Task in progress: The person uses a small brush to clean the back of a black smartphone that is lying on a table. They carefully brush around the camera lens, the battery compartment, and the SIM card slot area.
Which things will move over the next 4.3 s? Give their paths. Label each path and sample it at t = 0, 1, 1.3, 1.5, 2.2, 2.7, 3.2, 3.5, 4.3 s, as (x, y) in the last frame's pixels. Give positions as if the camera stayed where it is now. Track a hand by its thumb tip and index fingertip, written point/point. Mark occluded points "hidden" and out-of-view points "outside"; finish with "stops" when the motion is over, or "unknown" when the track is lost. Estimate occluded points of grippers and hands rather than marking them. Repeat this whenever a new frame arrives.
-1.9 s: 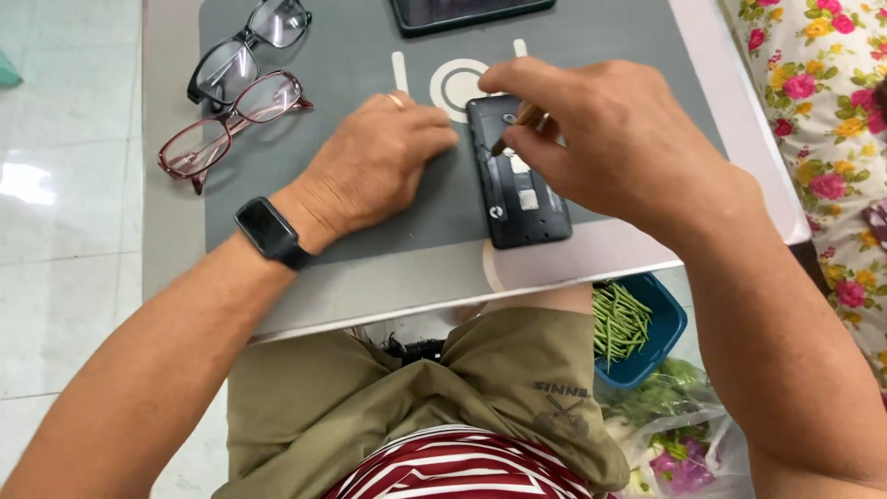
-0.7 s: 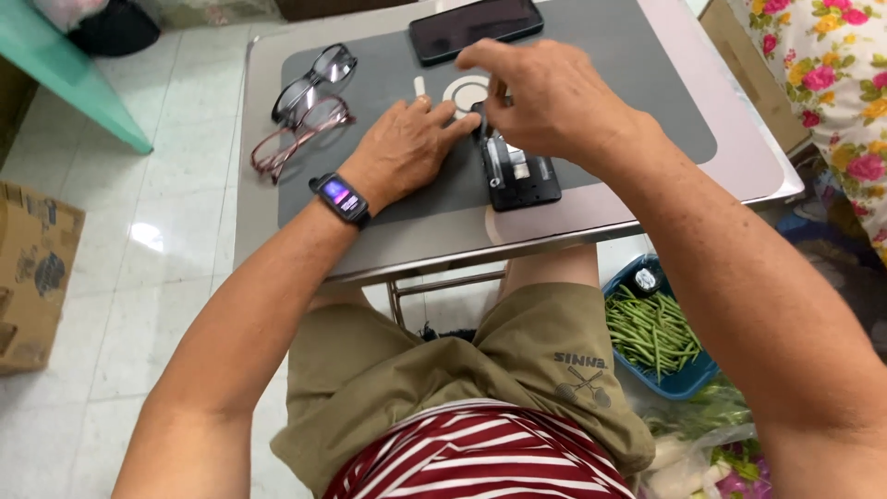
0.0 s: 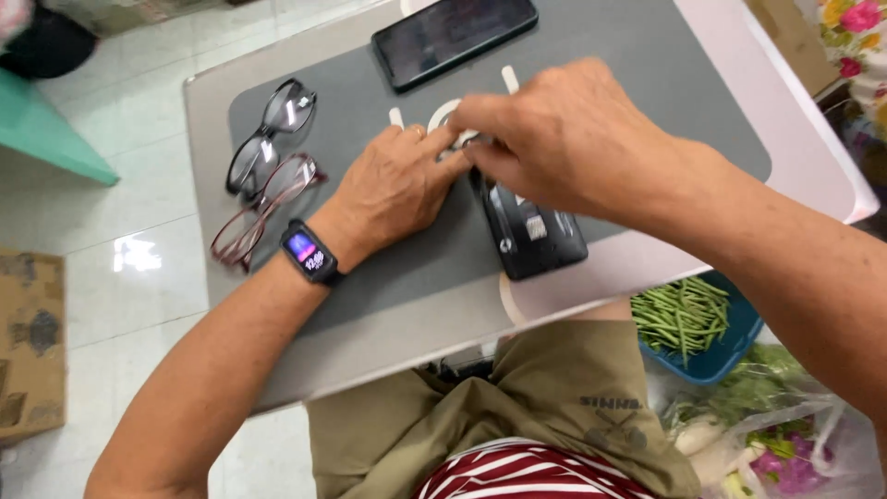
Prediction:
gold precision screwdriver: (478, 140) (478, 172) (480, 163) (509, 171) (529, 183) (507, 172) (503, 144) (492, 144) (487, 147)
left hand: (442, 168)/(473, 152) (428, 164)/(447, 147) (437, 179)/(450, 166) (435, 182)/(451, 166) (442, 186)/(453, 165) (465, 242)/(481, 232) (529, 247)/(537, 240) (524, 253)/(544, 237) (540, 278)/(548, 256)
right hand: (483, 144)/(453, 134) (468, 220)/(457, 192) (485, 175)/(461, 171) (496, 203)/(478, 176) (512, 223)/(502, 199) (511, 192)/(481, 166) (483, 144)/(466, 134) (491, 145)/(443, 131) (482, 153)/(451, 137)

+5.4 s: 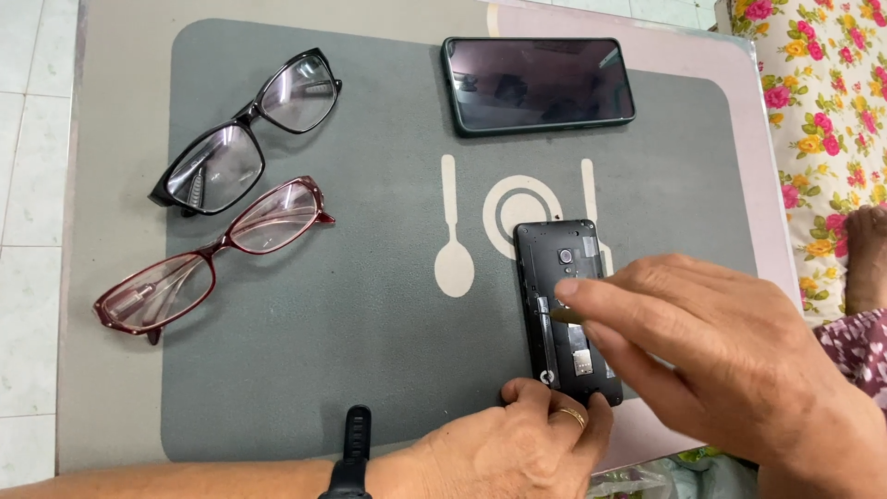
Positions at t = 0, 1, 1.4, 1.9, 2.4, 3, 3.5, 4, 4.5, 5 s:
gold precision screwdriver: (624, 324) (678, 176) (644, 175) (650, 309) (632, 313) (621, 319) (617, 317) (621, 317) (643, 238) (628, 230)
left hand: (575, 458)/(570, 426) (565, 439)/(583, 411) (553, 435)/(597, 416) (580, 448)/(598, 418) (571, 448)/(596, 422) (573, 448)/(591, 423) (573, 450)/(586, 420) (571, 446)/(575, 431) (567, 435)/(598, 408) (565, 437)/(602, 410)
right hand: (601, 320)/(571, 287) (682, 164)/(710, 108) (651, 159)/(662, 108) (665, 299)/(665, 287) (622, 309)/(633, 298) (597, 326)/(610, 311) (590, 307)/(612, 283) (590, 295)/(580, 303) (627, 216)/(649, 204) (606, 201)/(637, 193)

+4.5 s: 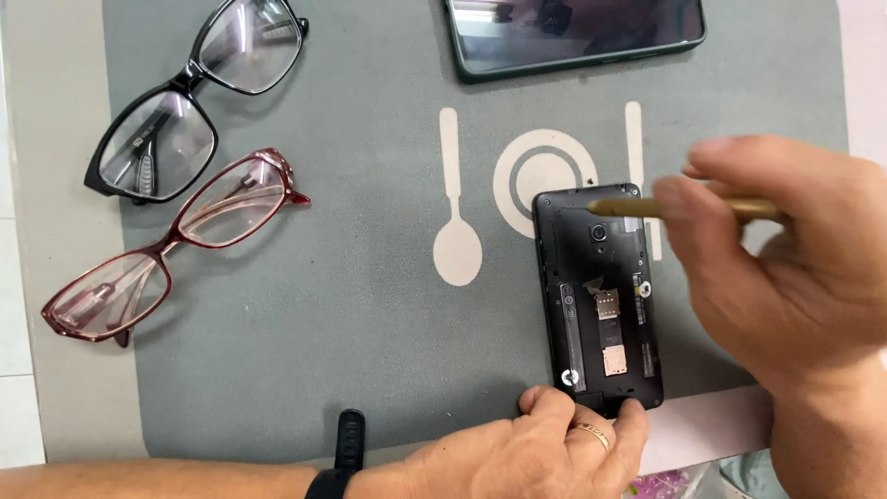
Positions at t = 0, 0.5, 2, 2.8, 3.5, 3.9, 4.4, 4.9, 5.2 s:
gold precision screwdriver: (700, 208) (679, 197) (766, 167) (739, 189) (767, 185) (767, 176) (762, 175) (782, 185) (818, 288)
left hand: (588, 443)/(628, 410) (585, 443)/(633, 412) (584, 451)/(623, 411) (593, 447)/(624, 410) (606, 452)/(627, 410) (604, 446)/(626, 408) (617, 454)/(627, 410) (627, 480)/(622, 415) (623, 469)/(636, 412)
right hand: (679, 178)/(713, 162) (651, 158)/(695, 147) (756, 112)/(775, 93) (703, 140)/(712, 150) (737, 146)/(726, 146) (745, 129)/(744, 137) (742, 141)/(732, 145) (758, 153)/(756, 141) (819, 232)/(797, 248)

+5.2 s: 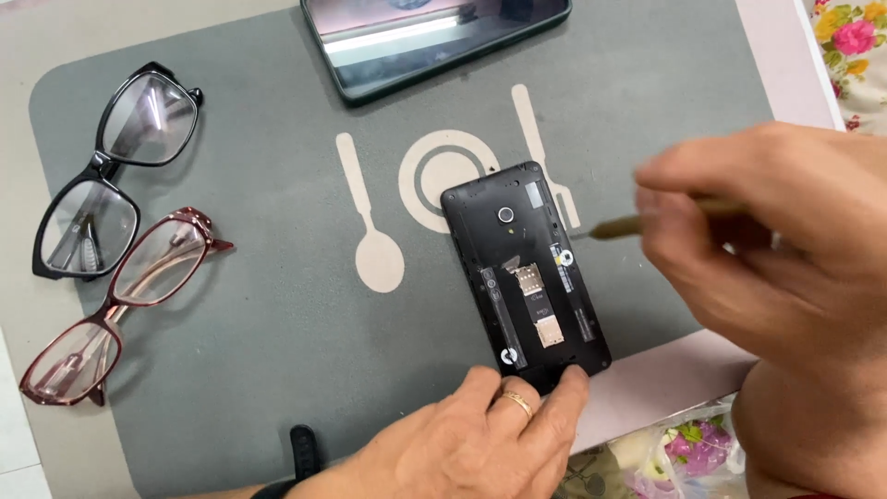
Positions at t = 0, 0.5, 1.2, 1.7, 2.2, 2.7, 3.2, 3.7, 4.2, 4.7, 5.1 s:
gold precision screwdriver: (682, 213) (653, 207) (647, 216) (663, 222) (550, 250) (540, 258) (530, 266) (538, 285) stops
left hand: (565, 427)/(573, 369) (562, 428)/(561, 382) (567, 433)/(576, 372) (549, 428)/(546, 399) (534, 427)/(547, 399) (532, 420)/(558, 380) (533, 434)/(537, 377) stops
right hand: (671, 160)/(652, 180) (625, 161)/(609, 177) (618, 179)/(604, 190) (627, 199)/(619, 189) (521, 225)/(518, 214) (503, 231)/(506, 221) (500, 239)/(498, 247) (515, 248)/(511, 263) (512, 248)/(518, 272) (516, 259)/(517, 270) (516, 254)/(508, 276)

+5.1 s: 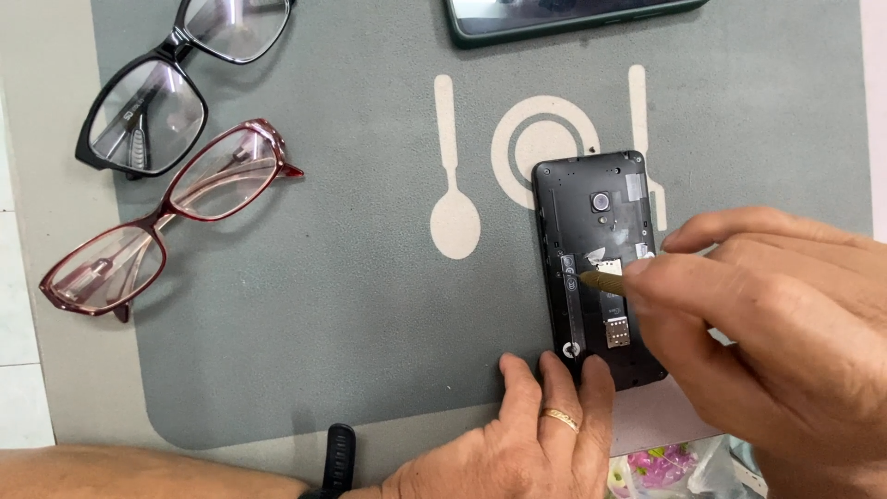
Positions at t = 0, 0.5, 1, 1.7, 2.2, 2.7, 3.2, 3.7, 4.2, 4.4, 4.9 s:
gold precision screwdriver: (671, 295) (671, 289) (665, 297) (654, 300) (826, 378) (815, 342) (785, 359) (815, 384) (793, 376) (806, 409) (802, 386)
left hand: (584, 435)/(593, 375) (585, 436)/(595, 375) (582, 434)/(593, 374) (569, 472)/(559, 410) (528, 292)/(570, 272) (519, 289)/(574, 291) (506, 262)/(559, 264) (509, 259)/(565, 258) (510, 263)/(564, 258) (502, 264)/(561, 258) (515, 265)/(565, 259)
right hand: (647, 250)/(640, 272) (641, 256)/(634, 265) (643, 258)/(621, 260) (644, 273)/(612, 267) outside/(852, 338) (877, 329)/outside outside/(795, 353) outside/(886, 358) (847, 352)/(823, 334) (751, 331)/(771, 326) (783, 330)/(757, 332)

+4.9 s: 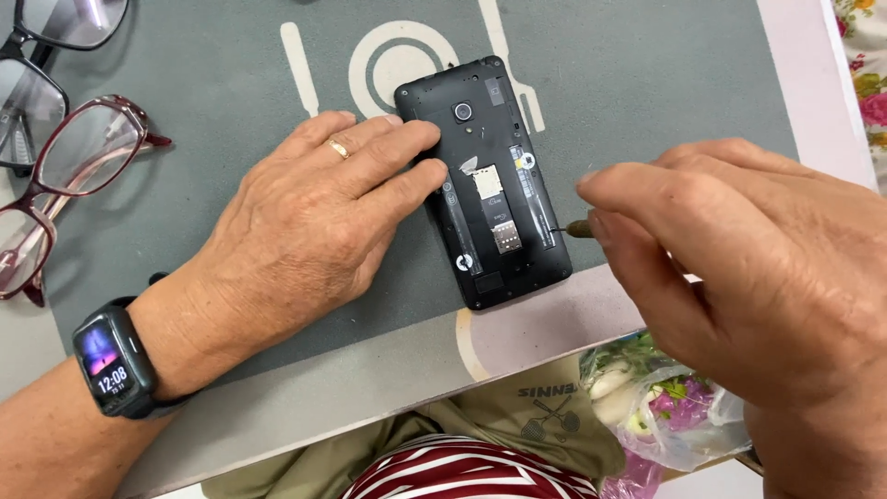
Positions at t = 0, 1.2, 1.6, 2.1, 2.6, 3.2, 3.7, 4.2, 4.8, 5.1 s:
gold precision screwdriver: (651, 230) (561, 346) (555, 343) (555, 349) (530, 371) (519, 356) (687, 303) (638, 317) (607, 322) (590, 345)
left hand: (390, 185)/(431, 168) (387, 195)/(433, 190) (392, 194)/(431, 191) (396, 200)/(433, 189) (392, 197)/(430, 193) (390, 199)/(424, 197) (373, 191)/(434, 181) (365, 189)/(441, 178) (385, 187)/(445, 177) (386, 191)/(442, 179)
right hand: (630, 182)/(596, 186) (581, 301)/(568, 320) (574, 296)/(567, 314) (578, 295)/(562, 322) (500, 322)/(511, 322) (509, 313)/(492, 308) (703, 260)/(732, 249) (637, 279)/(656, 267) (601, 273)/(610, 276) (568, 273)/(557, 309)

